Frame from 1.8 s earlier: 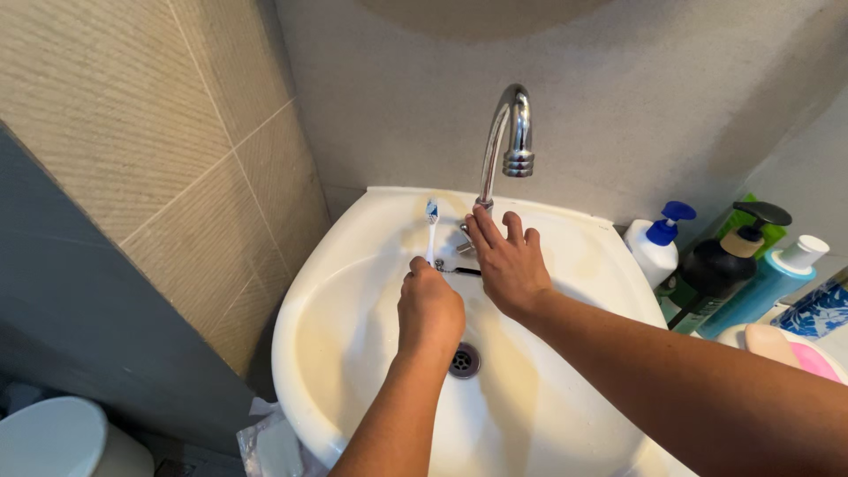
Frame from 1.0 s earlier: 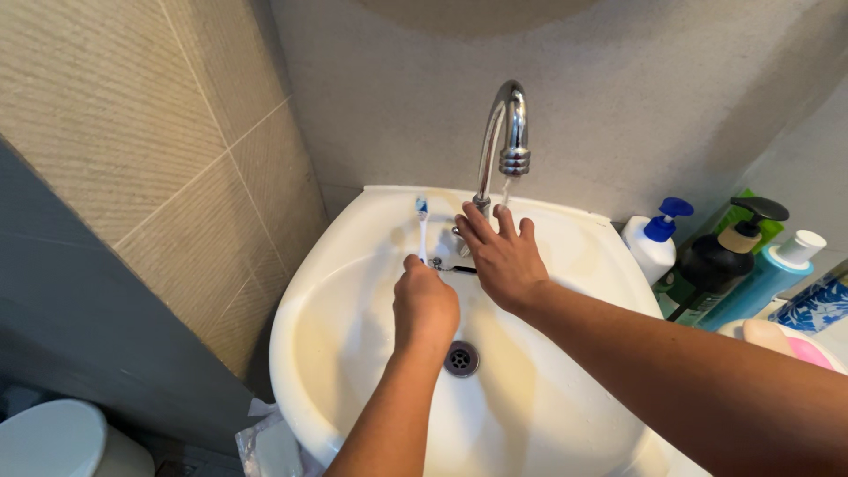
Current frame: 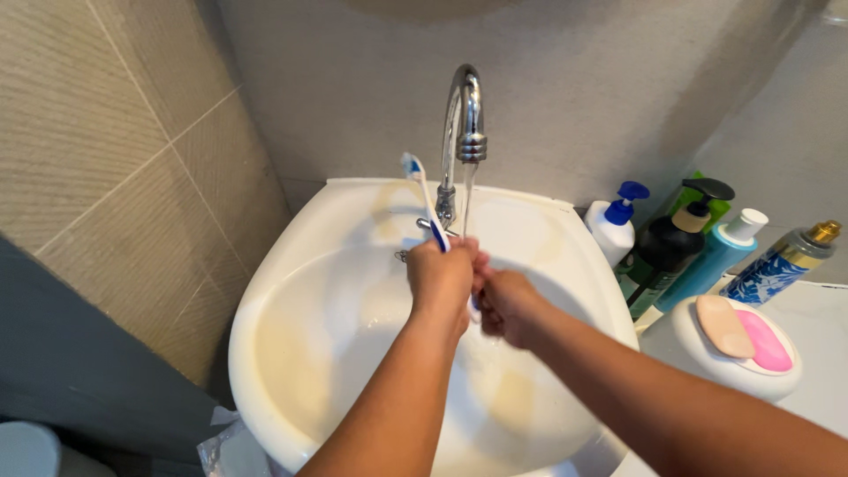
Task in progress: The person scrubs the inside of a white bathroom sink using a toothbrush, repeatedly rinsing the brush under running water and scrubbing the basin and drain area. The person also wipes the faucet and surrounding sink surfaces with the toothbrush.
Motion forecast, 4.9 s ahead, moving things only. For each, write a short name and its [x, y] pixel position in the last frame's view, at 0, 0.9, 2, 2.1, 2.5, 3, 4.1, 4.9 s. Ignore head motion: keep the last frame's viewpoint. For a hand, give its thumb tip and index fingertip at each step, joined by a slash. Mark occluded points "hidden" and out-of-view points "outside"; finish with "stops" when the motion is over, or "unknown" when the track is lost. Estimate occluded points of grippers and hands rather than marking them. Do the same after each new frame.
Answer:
white and blue toothbrush: [440, 235] [411, 198] [438, 286] [465, 289] [501, 263] [501, 259] [516, 265] [516, 271]
left hand: [472, 249]/[477, 247] [447, 209]/[449, 202] [445, 297]/[440, 293] [457, 313]/[457, 288] [490, 277]/[485, 254] [513, 293]/[500, 267] [513, 288]/[508, 265] [512, 296]/[508, 268]
right hand: [461, 269]/[458, 285] [459, 237]/[449, 218] [526, 285]/[523, 286] [550, 284]/[545, 284] [555, 285]/[548, 283] [555, 298]/[547, 293] [586, 270]/[572, 248] [597, 256]/[592, 232]

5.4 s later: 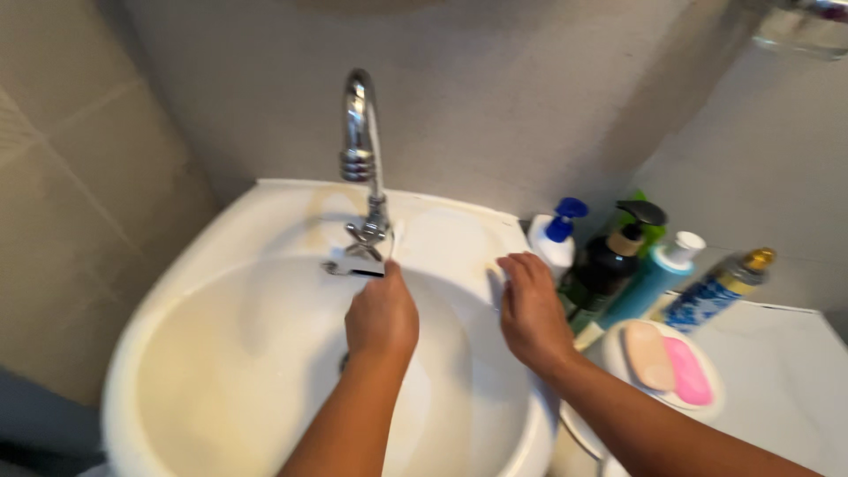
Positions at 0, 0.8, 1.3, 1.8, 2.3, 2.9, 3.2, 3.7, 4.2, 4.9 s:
white and blue toothbrush: [392, 261] [418, 267] [371, 328] [386, 258] [440, 297] [392, 262] [401, 295] [395, 279] [448, 300] [394, 288]
left hand: [388, 296]/[383, 271] [415, 292]/[415, 277] [357, 374]/[362, 344] [388, 291]/[378, 272] [428, 320]/[420, 296] [397, 283]/[392, 285] [395, 332]/[395, 295] [393, 291]/[391, 314] [438, 324]/[430, 292] [380, 327]/[386, 292]
right hand: [507, 286]/[502, 263] [514, 287]/[510, 263] [520, 286]/[510, 262] [506, 286]/[500, 266] [505, 286]/[497, 266] [507, 285]/[500, 274] [502, 286]/[494, 280] [499, 294]/[491, 287] [493, 295]/[486, 286] [500, 292]/[493, 283]

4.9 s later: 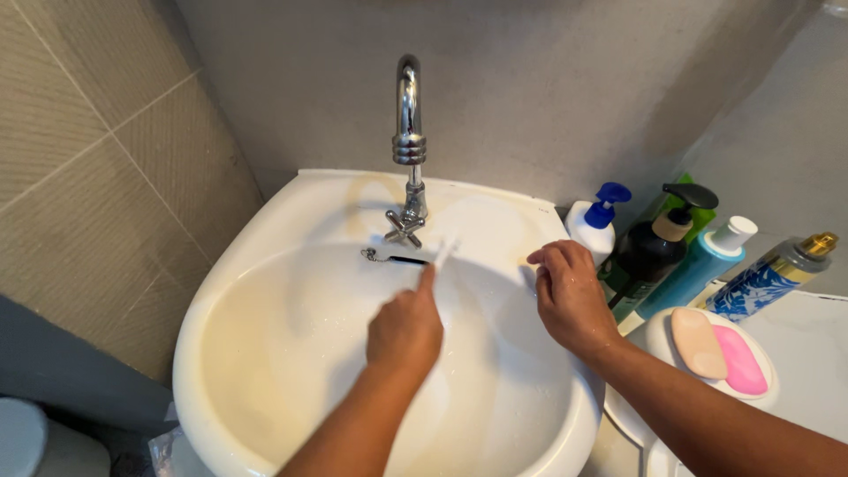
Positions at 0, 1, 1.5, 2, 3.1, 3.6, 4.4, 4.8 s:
white and blue toothbrush: [435, 269] [474, 243] [411, 246] [357, 274] [356, 236] [308, 216] [292, 232] [287, 208]
left hand: [422, 306]/[426, 274] [469, 267]/[475, 254] [398, 293]/[402, 252] [348, 315]/[357, 269] [336, 259]/[347, 252] [306, 235]/[317, 224] [281, 247]/[286, 232] [293, 223]/[297, 215]
right hand: [542, 274]/[534, 265] [566, 266]/[557, 254] [547, 270]/[540, 264] [541, 274]/[533, 269] [408, 250]/[402, 219] [397, 256]/[392, 212] stops

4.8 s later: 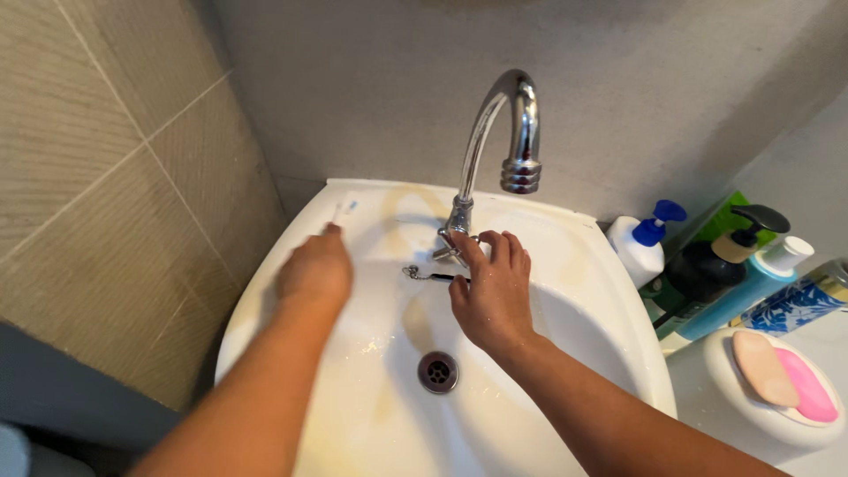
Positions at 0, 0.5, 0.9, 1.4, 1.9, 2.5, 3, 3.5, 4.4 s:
white and blue toothbrush: [333, 224] [341, 215] [350, 220] [336, 236] [336, 249] [316, 283] [304, 282] [285, 269] [432, 250]
left hand: [341, 242]/[340, 231] [331, 244]/[332, 232] [337, 251]/[342, 232] [328, 258]/[329, 246] [324, 275]/[332, 265] [298, 312]/[314, 281] [287, 312]/[304, 283] [277, 303]/[282, 280] [423, 258]/[434, 247]
right hand: [457, 284]/[452, 234] [458, 283]/[456, 233] [471, 283]/[472, 231] [454, 290]/[452, 234] [455, 285]/[452, 231] [457, 287]/[454, 233] [455, 294]/[454, 230] [452, 297]/[453, 231] [471, 282]/[477, 231]

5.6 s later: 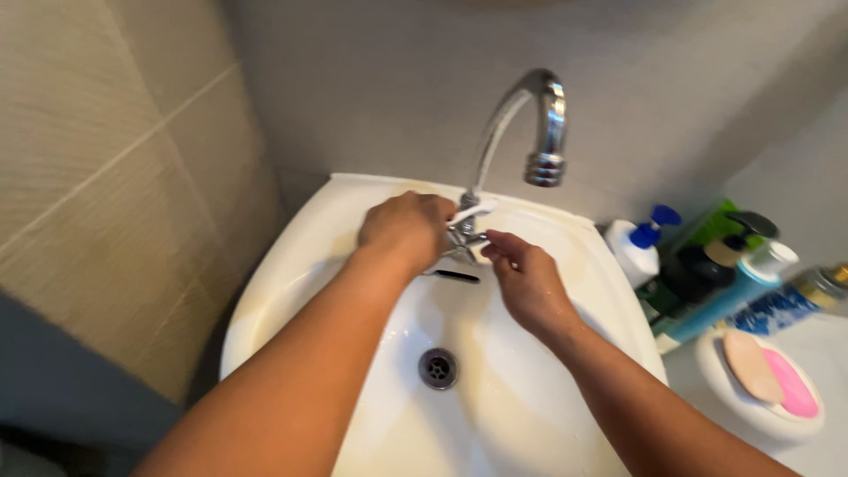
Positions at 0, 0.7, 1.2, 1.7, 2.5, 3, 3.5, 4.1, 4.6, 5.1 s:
white and blue toothbrush: [450, 220] [425, 243] [423, 168] [410, 203] [435, 104] [423, 208] [440, 94] [435, 164] [540, 202] [520, 214]
left hand: [431, 235]/[444, 224] [406, 251]/[418, 236] [407, 184]/[422, 171] [406, 204]/[420, 198] [429, 105]/[454, 85] [413, 204]/[422, 209] [419, 108]/[400, 106] [425, 182]/[411, 184] [519, 266]/[524, 230] [514, 120]/[524, 138]
right hand: [493, 254]/[486, 234] [493, 256]/[492, 232] [490, 256]/[490, 230] [515, 211]/[493, 215] [564, 146]/[511, 161] [555, 149]/[509, 158] [545, 158]/[507, 173] [554, 172]/[516, 191] [521, 206]/[494, 215] [525, 200]/[504, 229]

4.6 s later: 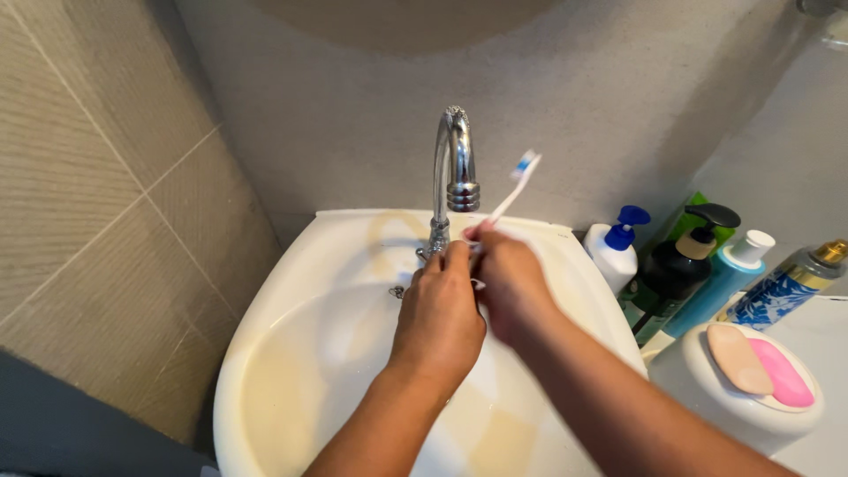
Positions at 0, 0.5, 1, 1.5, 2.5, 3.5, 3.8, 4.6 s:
white and blue toothbrush: [488, 223] [474, 235] [470, 215] [500, 251] [467, 284] [511, 257] [514, 292] [369, 268]
left hand: [470, 284]/[471, 250] [424, 159]/[442, 171] [427, 184]/[442, 189] [416, 221]/[433, 217] [431, 288]/[425, 263] [400, 315]/[399, 300] [434, 332]/[445, 339] [365, 267]/[366, 278]
right hand: [474, 227]/[453, 238] [477, 222]/[461, 250] [471, 237]/[457, 257] [510, 266]/[513, 263] [474, 289]/[465, 309] [518, 252]/[514, 250] [528, 304]/[518, 306] [450, 246]/[465, 264]

